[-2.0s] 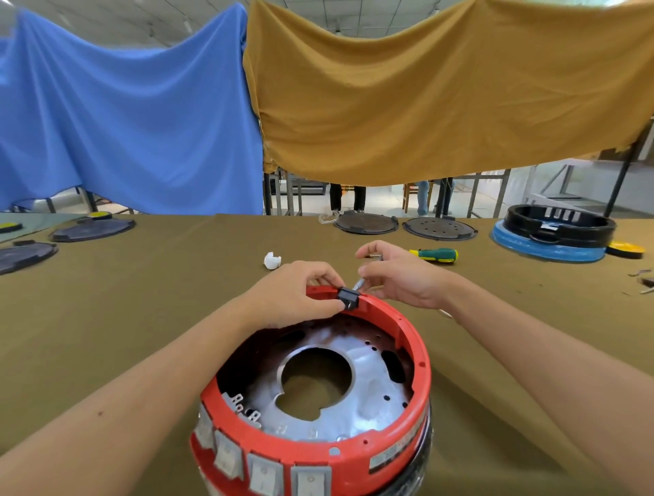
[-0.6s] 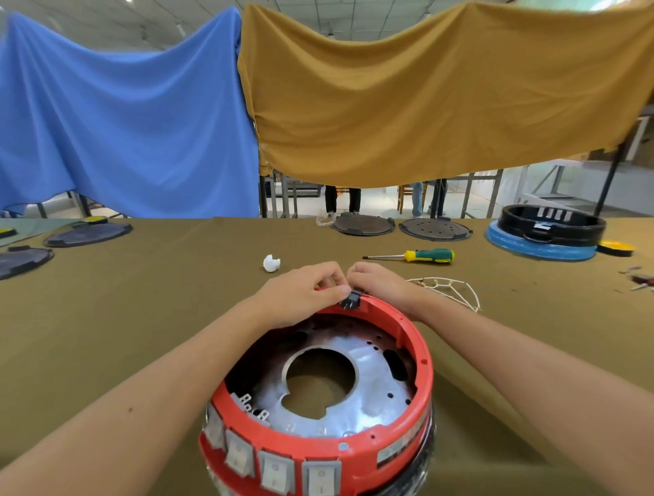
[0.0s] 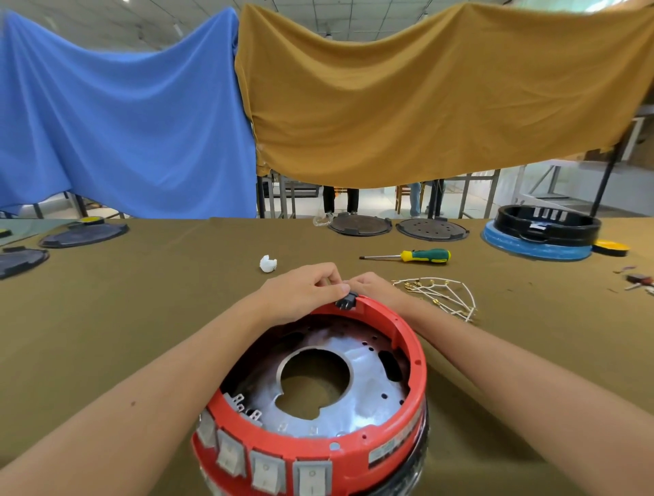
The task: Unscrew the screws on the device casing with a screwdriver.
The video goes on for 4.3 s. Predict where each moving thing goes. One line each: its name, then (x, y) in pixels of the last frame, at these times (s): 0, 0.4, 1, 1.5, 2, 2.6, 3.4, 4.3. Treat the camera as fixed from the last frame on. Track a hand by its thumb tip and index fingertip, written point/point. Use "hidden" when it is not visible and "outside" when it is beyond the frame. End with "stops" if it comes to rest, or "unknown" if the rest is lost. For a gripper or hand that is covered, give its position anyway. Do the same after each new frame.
small black power socket: (346, 301) (346, 300) (347, 299) (347, 299) (347, 295) (344, 294) (352, 266) (441, 270)
slim silver screwdriver: hidden hidden hidden hidden hidden (392, 249) (369, 242) (457, 246)
left hand: (350, 284)/(341, 294) (349, 285)/(339, 295) (349, 281)/(340, 294) (347, 281)/(339, 294) (344, 278)/(342, 291) (337, 268)/(340, 284) (305, 291)/(310, 301) (298, 286)/(295, 303)
right hand: (340, 284)/(346, 302) (346, 276)/(364, 292) (347, 271)/(366, 292) (346, 285)/(363, 303) (341, 294)/(358, 315) (404, 222)/(390, 223) (336, 259)/(341, 269) (423, 283)/(431, 264)

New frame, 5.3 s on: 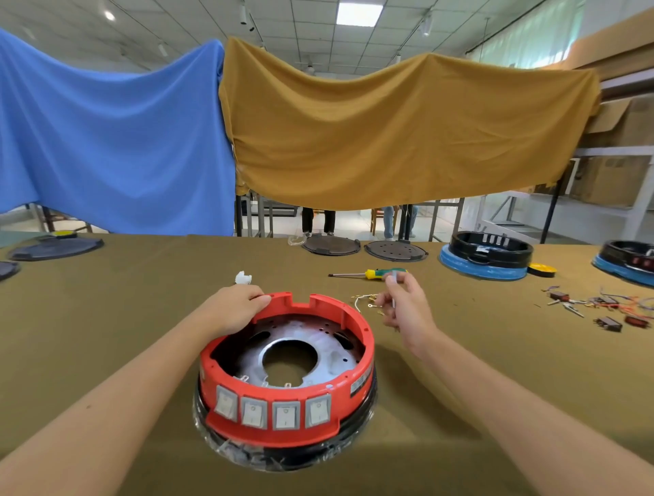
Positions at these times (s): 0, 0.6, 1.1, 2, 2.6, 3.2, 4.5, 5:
red and black round device casing: (286, 376) (293, 363) (296, 343) (304, 332) (297, 330) stops
slim silver screwdriver: (393, 286) (387, 297) (403, 330) (412, 328) (350, 311) (329, 303) (321, 304) (328, 304)
left hand: (267, 293)/(263, 311) (302, 323)/(292, 332) (294, 360)/(296, 342) (327, 357)/(319, 333) (311, 347)/(305, 331) stops
right hand: (387, 279)/(379, 281) (374, 297)/(374, 318) (387, 329)/(385, 340) (400, 323)/(406, 317) (346, 302)/(353, 279) (318, 300)/(318, 283) (309, 297)/(311, 288) (317, 300)/(320, 291)

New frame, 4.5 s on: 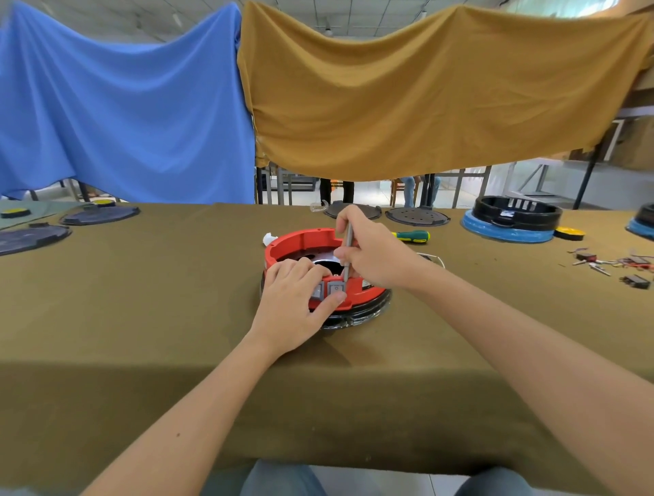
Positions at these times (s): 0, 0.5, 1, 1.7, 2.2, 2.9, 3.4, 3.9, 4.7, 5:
slim silver screwdriver: (347, 251) (354, 251) (356, 255) (339, 242) (326, 259) (322, 257) (350, 242) (353, 248) (354, 249) (358, 252)
right hand: (336, 245)/(339, 235) (343, 247)/(347, 237) (345, 250)/(351, 241) (329, 240)/(336, 230) (314, 249)/(318, 240) (315, 250)/(315, 243) (338, 237)/(345, 230) (342, 244)/(351, 236) (342, 244)/(351, 235) (348, 247)/(356, 238)

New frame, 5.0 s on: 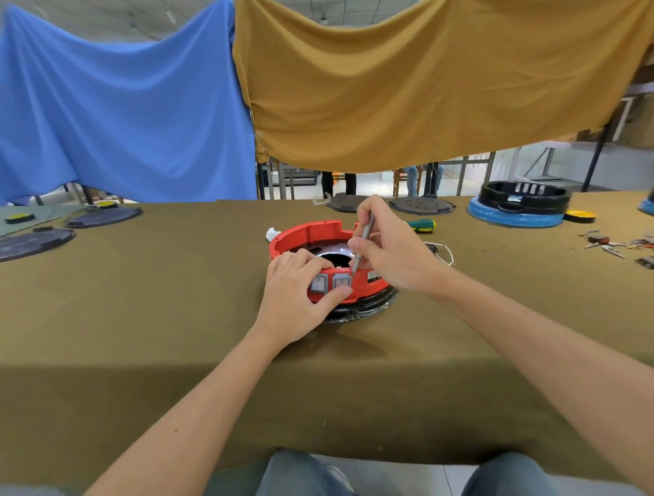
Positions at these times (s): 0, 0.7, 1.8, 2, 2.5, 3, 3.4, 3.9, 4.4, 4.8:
slim silver screwdriver: (363, 242) (347, 243) (355, 234) (336, 241) (320, 252) (326, 253) (322, 255) (357, 235) (361, 244) (355, 242)
left hand: (348, 285)/(331, 269) (348, 284)/(332, 269) (348, 284)/(332, 269) (348, 282)/(332, 269) (348, 284)/(336, 261) (349, 282)/(334, 263) (349, 284)/(336, 264) (350, 285)/(331, 271) (324, 284)/(332, 266) (328, 281)/(331, 270)
right hand: (352, 238)/(361, 229) (335, 241)/(338, 229) (344, 227)/(357, 217) (324, 238)/(331, 228) (315, 243)/(309, 236) (321, 250)/(317, 243) (312, 245)/(309, 236) (346, 227)/(357, 220) (351, 241)/(360, 233) (343, 238)/(351, 227)

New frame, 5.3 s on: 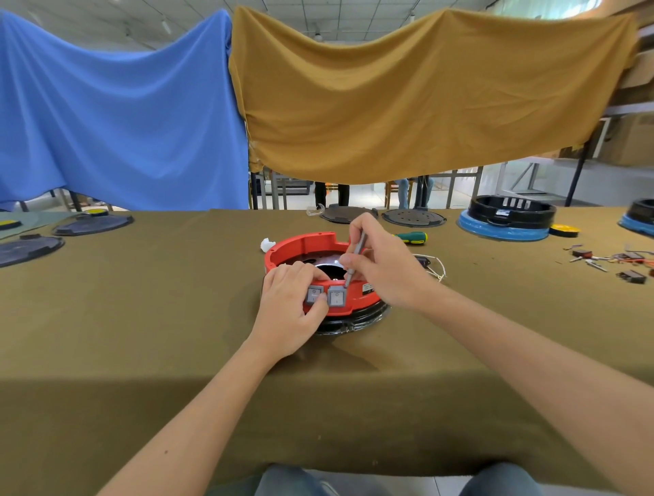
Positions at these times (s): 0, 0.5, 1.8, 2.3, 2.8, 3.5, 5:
slim silver screwdriver: (355, 257) (347, 259) (344, 248) (323, 260) (324, 265) (340, 251) (349, 261)
left hand: (324, 293)/(326, 283) (324, 293)/(326, 284) (328, 301)/(325, 284) (346, 302)/(329, 274) (346, 301)/(328, 268) (342, 299)/(326, 280) (342, 304)/(329, 281)
right hand: (344, 254)/(353, 247) (333, 253)/(341, 245) (331, 241)/(343, 236) (310, 253)/(314, 246) (315, 257)/(313, 251) (325, 245)/(334, 238) (333, 255)/(344, 246)

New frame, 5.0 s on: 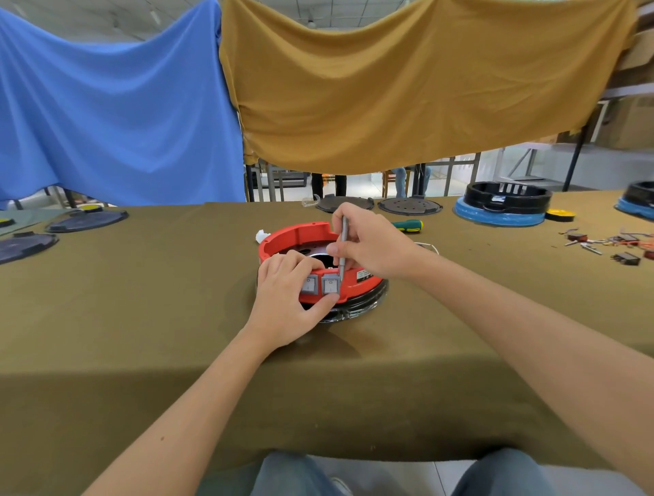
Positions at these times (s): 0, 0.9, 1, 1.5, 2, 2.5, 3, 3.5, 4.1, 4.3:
red and black round device casing: (322, 272) (281, 284) (282, 286) (281, 288) (274, 289) stops
slim silver screwdriver: (342, 248) (387, 288) (383, 291) (362, 305) (332, 300) (338, 297) hidden hidden (336, 291) (337, 294)
left hand: (336, 292)/(323, 270) (343, 274)/(327, 272) (344, 271)/(328, 275) (341, 265)/(325, 279) (334, 260)/(320, 278) (337, 258)/(322, 278) (328, 259)/(322, 279) stops
right hand: (326, 243)/(337, 234) (377, 290)/(399, 286) (370, 297)/(386, 292) (353, 300)/(348, 298) (312, 347)/(325, 308) (341, 299)/(341, 302) (318, 299)/(332, 297) (341, 293)/(343, 296) (336, 297)/(338, 302) (336, 295)/(342, 295)

